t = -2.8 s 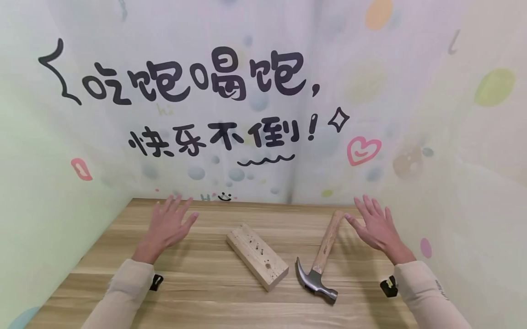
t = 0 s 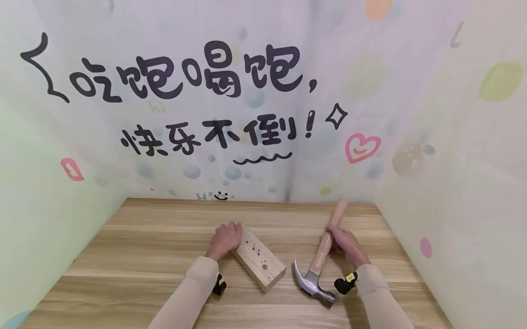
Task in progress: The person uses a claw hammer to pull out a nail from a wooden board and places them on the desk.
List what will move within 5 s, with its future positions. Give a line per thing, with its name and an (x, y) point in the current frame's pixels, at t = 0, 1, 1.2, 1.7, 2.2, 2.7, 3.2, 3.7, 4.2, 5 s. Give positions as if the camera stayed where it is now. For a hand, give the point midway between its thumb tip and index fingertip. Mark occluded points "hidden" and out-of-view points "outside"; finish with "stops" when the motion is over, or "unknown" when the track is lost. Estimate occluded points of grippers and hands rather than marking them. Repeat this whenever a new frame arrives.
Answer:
claw hammer with wooden handle: (323, 251) (325, 244) (323, 243) (317, 242) (287, 230) (269, 228) (267, 222) (267, 222) (267, 221) (275, 221)
wooden board: (258, 257) (261, 260) (262, 261) (266, 263) stops
small metal nail: (259, 251) (262, 255) (263, 256) (266, 257) (269, 258) (269, 258) hidden hidden hidden hidden
small metal nail: (254, 246) (258, 248) (259, 249) (262, 250) (266, 249) stops
left hand: (237, 222) (246, 223) (247, 223) (253, 225) stops
right hand: (327, 232) (324, 211) (320, 212) (310, 224) (269, 218) (248, 218) (248, 211) (248, 211) (248, 211) (256, 212)

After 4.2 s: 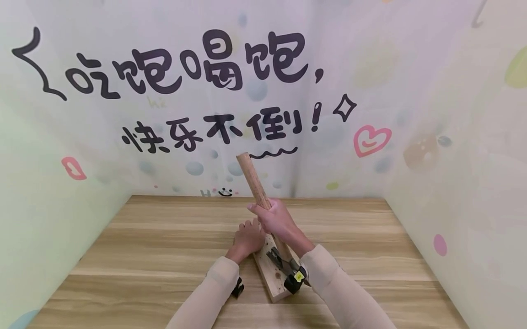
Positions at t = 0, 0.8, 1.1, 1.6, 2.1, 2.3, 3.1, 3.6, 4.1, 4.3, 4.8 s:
claw hammer with wooden handle: (272, 221) (279, 222) (286, 225) (300, 234) (304, 234) (306, 231) (309, 218) (308, 213) (308, 213) (308, 214) (304, 218)
small metal nail: hidden hidden hidden (279, 254) (280, 253) (280, 254) (280, 243) (277, 240) (276, 241) stops
left hand: (259, 226) (261, 225) (261, 225) (262, 224) (262, 224) (262, 224) (253, 223) (268, 239) unknown
right hand: (252, 210) (260, 212) (266, 215) (284, 228) (289, 227) (294, 223) (297, 208) (296, 203) (295, 204) (295, 205) (292, 208)

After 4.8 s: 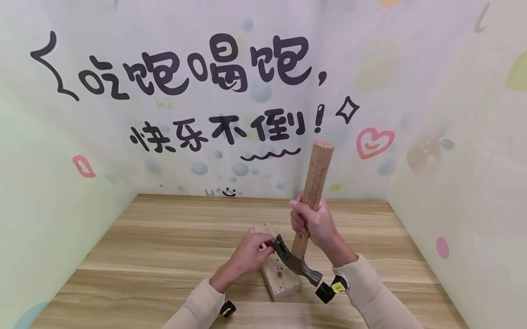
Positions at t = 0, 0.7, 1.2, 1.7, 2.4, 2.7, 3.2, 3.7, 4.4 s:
claw hammer with wooden handle: (306, 217) (302, 225) (301, 227) stops
small metal nail: (275, 241) (265, 237) (251, 239) hidden hidden hidden hidden hidden hidden
left hand: (276, 247) (264, 242) (251, 243) (238, 247) (231, 251) (231, 251) (232, 252) (242, 240) (260, 224)
right hand: (295, 207) (289, 215) (287, 217) stops

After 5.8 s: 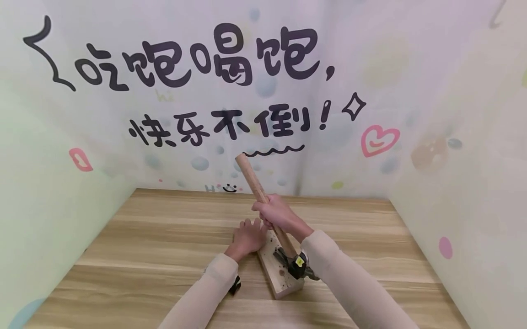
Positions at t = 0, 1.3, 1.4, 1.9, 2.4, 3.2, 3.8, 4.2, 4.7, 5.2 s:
claw hammer with wooden handle: (273, 218) (273, 214) (273, 214) (273, 214) (279, 214) (294, 223) (294, 224) stops
right hand: (255, 209) (256, 202) (256, 202) (257, 202) (261, 203) (277, 211) (278, 215) stops

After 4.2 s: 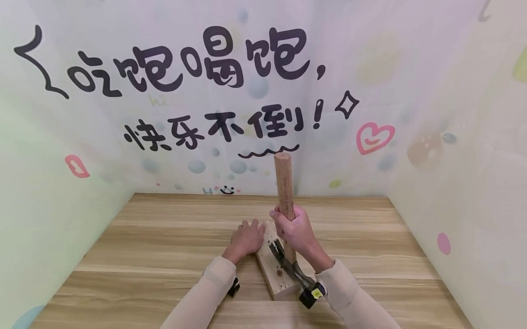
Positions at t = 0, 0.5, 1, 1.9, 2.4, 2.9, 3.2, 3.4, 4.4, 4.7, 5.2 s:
claw hammer with wooden handle: (288, 225) (290, 227) (289, 228) (295, 214) (295, 214) (297, 213) (296, 213) (296, 214) (297, 217) (299, 217) (298, 222)
small metal nail: hidden hidden hidden (280, 242) (277, 242) (278, 241) (276, 241) (277, 241) (275, 244) (271, 237) (251, 230)
left hand: (260, 224) (260, 223) (260, 224) (258, 223) (265, 230) (278, 246) (278, 250) (278, 249) (276, 251) (270, 244) (251, 235)
right hand: (272, 216) (273, 217) (272, 217) (277, 207) (276, 205) (279, 205) (278, 205) (278, 206) (281, 207) stops

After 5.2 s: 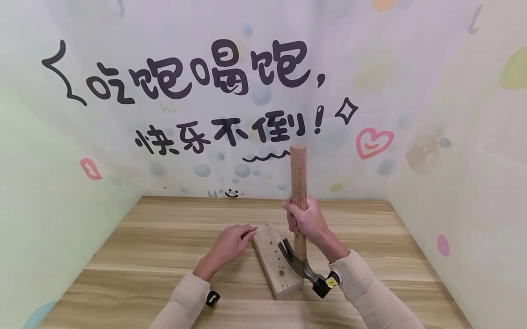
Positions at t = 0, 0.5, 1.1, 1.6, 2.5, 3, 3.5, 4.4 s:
claw hammer with wooden handle: (300, 219) (296, 220) (293, 221) stops
small metal nail: (255, 229) (239, 233) (232, 240) (231, 244) (230, 246) (229, 248) (230, 249) hidden
left hand: (255, 234) (237, 241) (232, 246) (230, 248) (228, 249) (226, 250) (227, 250) (248, 231)
right hand: (285, 208) (280, 210) (277, 212) stops

